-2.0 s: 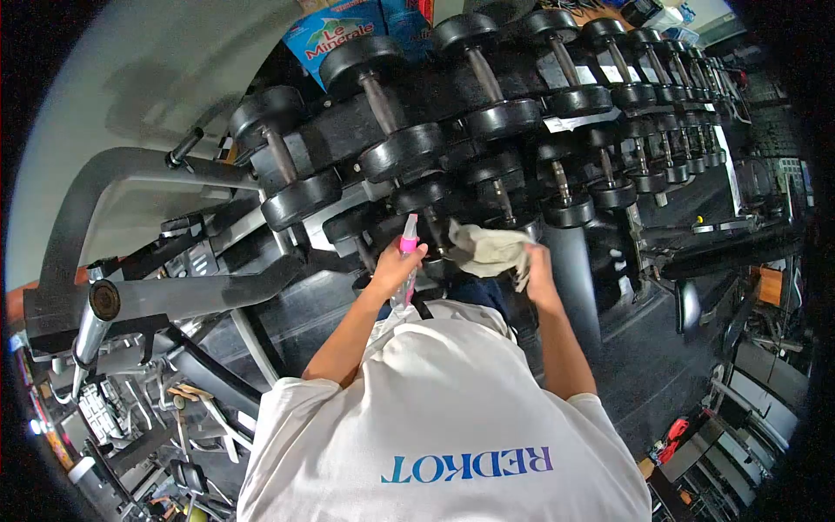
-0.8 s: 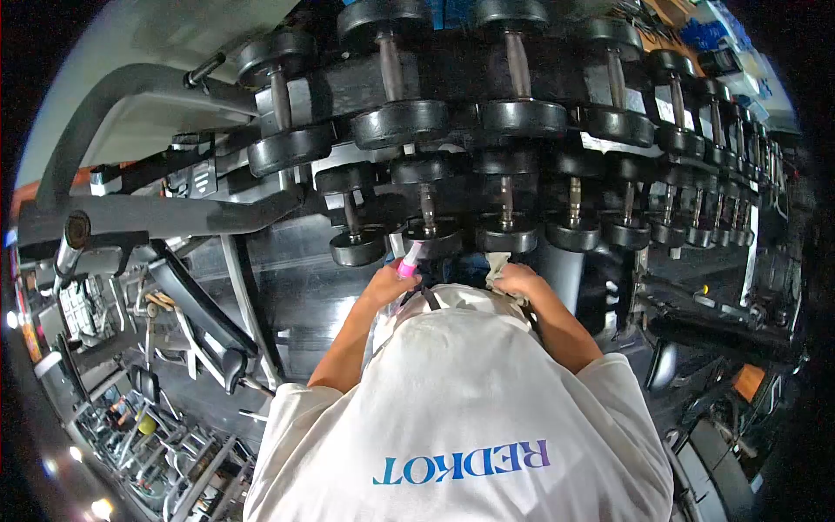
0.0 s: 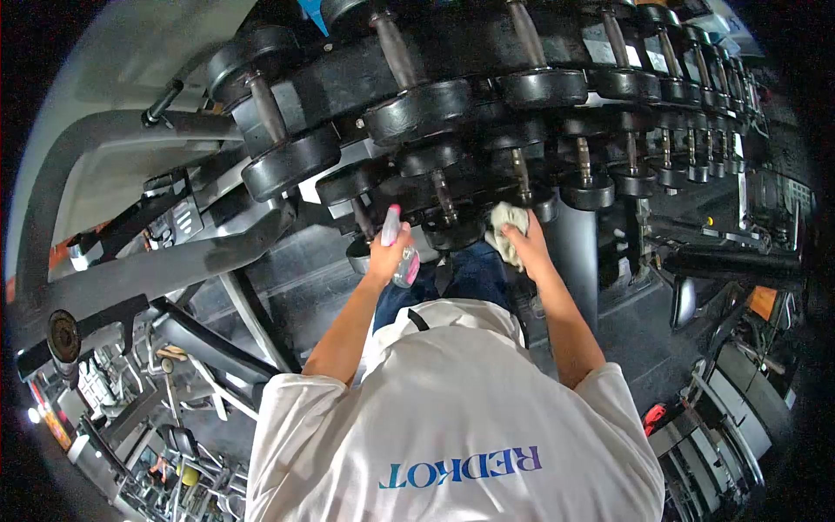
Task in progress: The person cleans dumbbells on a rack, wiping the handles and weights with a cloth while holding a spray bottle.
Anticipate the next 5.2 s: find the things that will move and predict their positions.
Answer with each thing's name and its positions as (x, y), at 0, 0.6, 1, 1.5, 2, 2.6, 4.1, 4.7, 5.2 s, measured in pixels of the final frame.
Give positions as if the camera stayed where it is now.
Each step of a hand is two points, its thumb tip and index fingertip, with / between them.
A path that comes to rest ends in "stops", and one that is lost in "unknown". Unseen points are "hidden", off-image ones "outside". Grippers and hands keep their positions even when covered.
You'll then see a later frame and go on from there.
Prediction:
clear spray bottle with pink nozzle: (399, 251) (436, 253) (440, 256) (447, 259) (449, 259) (447, 259) hidden (439, 261) (435, 264)
beige cleaning cloth: (506, 231) (473, 165) (414, 145) (429, 134) (375, 162) (429, 109) (459, 166) (391, 196) (436, 185)
left hand: (406, 223)/(404, 225) (446, 252)/(441, 233) (449, 252)/(440, 232) (453, 254)/(440, 231) stops
right hand: (503, 221)/(511, 206) (469, 192)/(474, 171) (407, 152)/(417, 135) (424, 141)/(427, 124) (391, 164)/(381, 156) (418, 124)/(432, 103) (450, 170)/(453, 167) (393, 195)/(410, 195) (446, 193)/(444, 173)

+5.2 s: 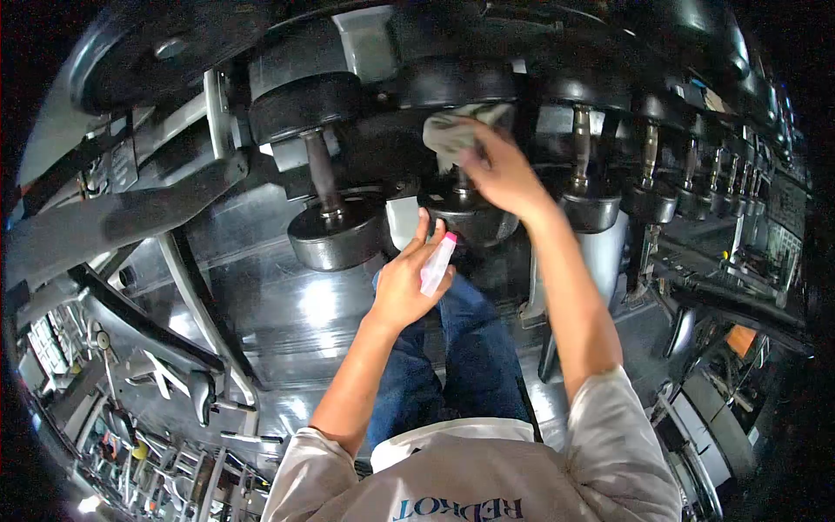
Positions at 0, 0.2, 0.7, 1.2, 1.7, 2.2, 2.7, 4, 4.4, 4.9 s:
clear spray bottle with pink nozzle: (437, 268) (436, 267) (418, 261) (425, 300) (431, 268) (432, 268) (432, 269) (389, 304) (405, 316) (548, 177)
beige cleaning cloth: (459, 133) (465, 139) (490, 219) (462, 189) (501, 181) (532, 185) (461, 252) (460, 226) (483, 310) (498, 331)
left hand: (449, 270)/(442, 221) (449, 269)/(444, 221) (439, 268)/(434, 228) (428, 280)/(416, 245) (448, 265)/(438, 223) (449, 264)/(438, 227) (445, 264)/(437, 223) (404, 304)/(401, 274) (411, 286)/(420, 284) (580, 165)/(558, 171)
right hand: (475, 149)/(477, 116) (477, 148)/(476, 131) (476, 256)/(473, 234) (404, 192)/(404, 189) (495, 178)/(504, 160) (519, 207)/(530, 188) (481, 222)/(474, 215) (419, 244)/(420, 237) (489, 317)/(493, 300) (499, 344)/(504, 332)

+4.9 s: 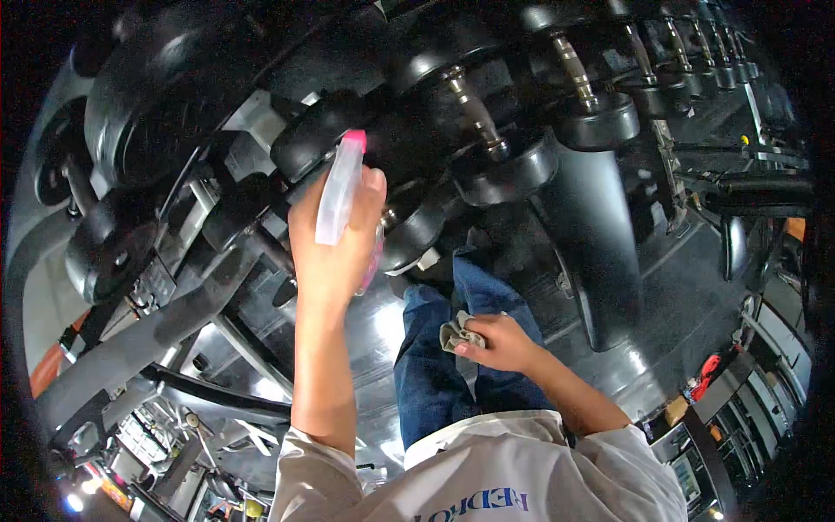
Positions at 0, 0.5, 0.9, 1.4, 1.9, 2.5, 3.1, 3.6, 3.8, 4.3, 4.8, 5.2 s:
clear spray bottle with pink nozzle: (350, 209) (435, 164) (503, 237) (450, 240) (447, 245) (436, 390) (473, 321) (504, 220) (508, 225) stops
beige cleaning cloth: (459, 335) (530, 289) (547, 273) (532, 148) (499, 150) (518, 172) (557, 136) (585, 170) (551, 37) (406, 33) (367, 49) (381, 37)
left hand: (375, 176)/(371, 190) (458, 125)/(446, 140) (520, 235)/(510, 235) (442, 211)/(442, 215) (420, 199)/(433, 205) (440, 373)/(442, 362) (480, 299)/(474, 280) (520, 212)/(489, 176) (522, 218)/(505, 181) (523, 220)/(504, 183) (520, 225)/(500, 179) (519, 227)/(501, 180)
right hand: (459, 348)/(471, 333) (533, 298)/(539, 291) (548, 290)/(553, 269) (489, 186)/(478, 159) (448, 173)/(451, 173) (501, 209)/(484, 193) (562, 141)/(544, 133) (588, 166)/(581, 152) (550, 84)/(544, 50) (358, 66)/(356, 68) (385, 50)/(373, 39) (382, 36)/(376, 18)

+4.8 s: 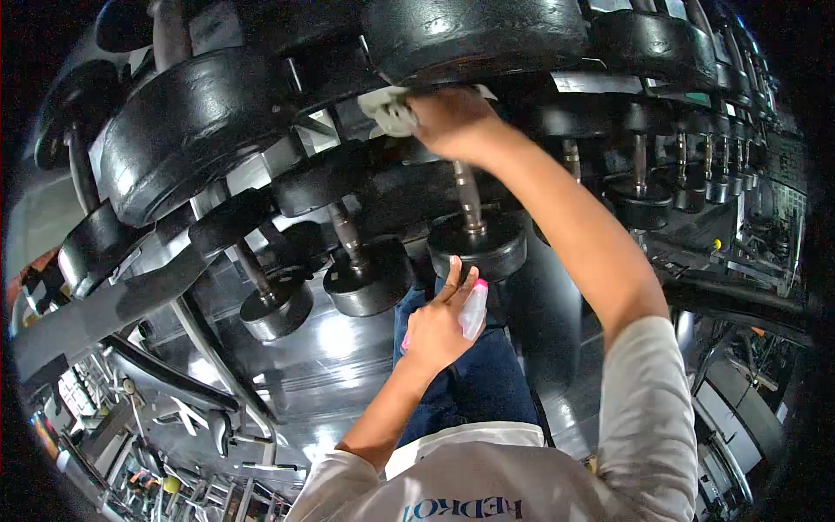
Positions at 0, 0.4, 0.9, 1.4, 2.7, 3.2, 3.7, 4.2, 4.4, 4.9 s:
clear spray bottle with pink nozzle: (470, 313) (468, 313) (468, 315) (474, 313) (473, 392) outside outside outside (396, 500) (397, 446)
beige cleaning cloth: (394, 111) (409, 98) (465, 103) (519, 114) (534, 336) (590, 512) outside (529, 521) (625, 430) (674, 304)
left hand: (479, 311)/(474, 268) (478, 312)/(474, 269) (477, 313)/(475, 268) (480, 314)/(476, 268) (492, 400)/(486, 358) outside/(579, 508) outside outside (368, 487)/(389, 432) (287, 432)/(424, 308)
right hand: (411, 121)/(402, 101) (411, 100)/(412, 72) (467, 71)/(476, 66) (518, 111)/(505, 117) (554, 357)/(558, 320) (604, 512)/(625, 490) outside/(608, 514) (559, 483)/(562, 462) (645, 451)/(664, 388) (709, 285)/(700, 234)

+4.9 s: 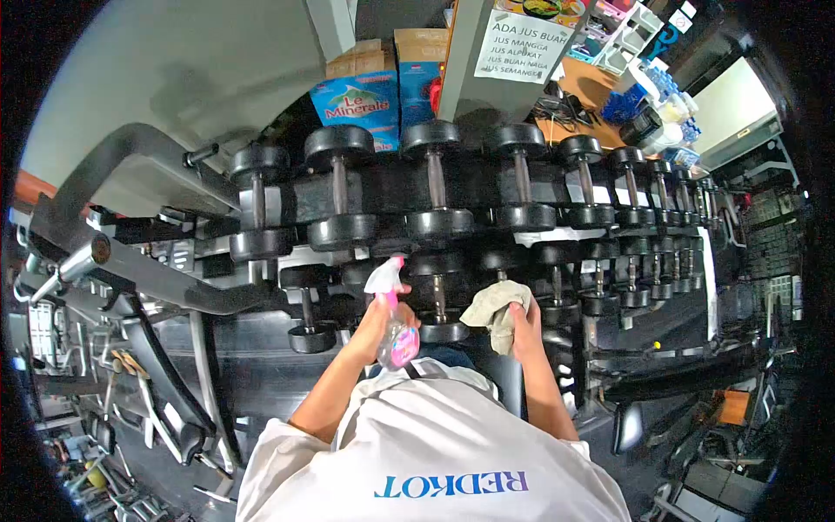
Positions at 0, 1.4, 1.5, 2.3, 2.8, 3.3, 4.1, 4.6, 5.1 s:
clear spray bottle with pink nozzle: (394, 318) (425, 258) (421, 250) (432, 253) stops
beige cleaning cloth: (497, 311) (514, 215) (509, 188) (436, 122) (437, 122) (444, 125) (440, 178) (468, 132) (437, 132)
left hand: (380, 289)/(408, 287) (444, 247)/(430, 237) (442, 238)/(426, 233) (452, 249)/(426, 223) (452, 248)/(427, 218) (451, 250)/(425, 218) stops
right hand: (509, 300)/(509, 286) (525, 214)/(531, 193) (519, 192)/(530, 169) (450, 133)/(450, 113) (441, 131)/(443, 110) (451, 148)/(447, 126) (440, 186)/(424, 174) (474, 137)/(477, 113) (411, 137)/(406, 122)

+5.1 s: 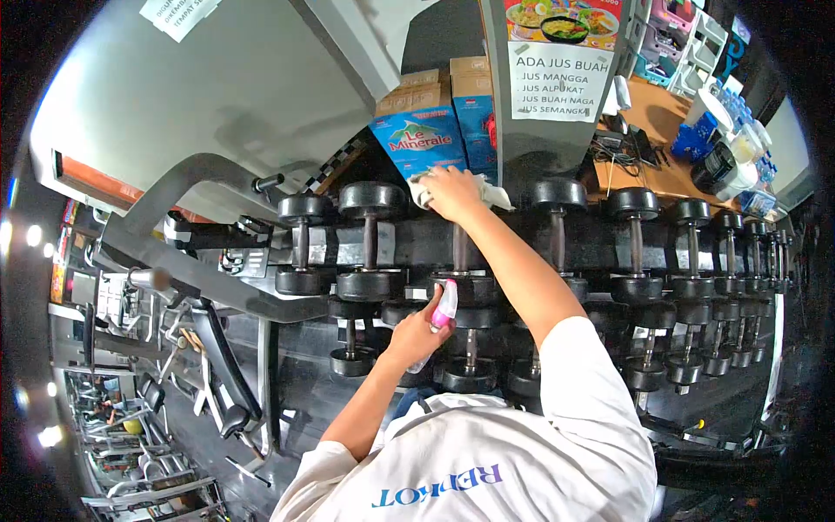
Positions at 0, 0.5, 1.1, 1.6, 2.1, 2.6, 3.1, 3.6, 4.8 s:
clear spray bottle with pink nozzle: (438, 321) (437, 321) (427, 328) (388, 346) (393, 355) (423, 327) (434, 324) stops
beige cleaning cloth: (459, 192) (452, 208) (486, 274) (460, 289) (459, 295) (465, 293) (487, 271) (497, 273) (456, 330)
left hand: (451, 324)/(437, 281) (450, 324)/(437, 283) (445, 323)/(438, 304) (393, 329)/(385, 302) (400, 342)/(400, 333) (437, 323)/(433, 303) (452, 321)/(445, 311) (447, 322)/(442, 308) (446, 323)/(437, 284)
right hand: (431, 197)/(426, 182) (440, 235)/(430, 214) (489, 283)/(488, 265) (420, 302)/(419, 296) (419, 324)/(414, 314) (486, 315)/(489, 286) (475, 283)/(479, 261) (494, 285)/(500, 268) (470, 308)/(459, 305)

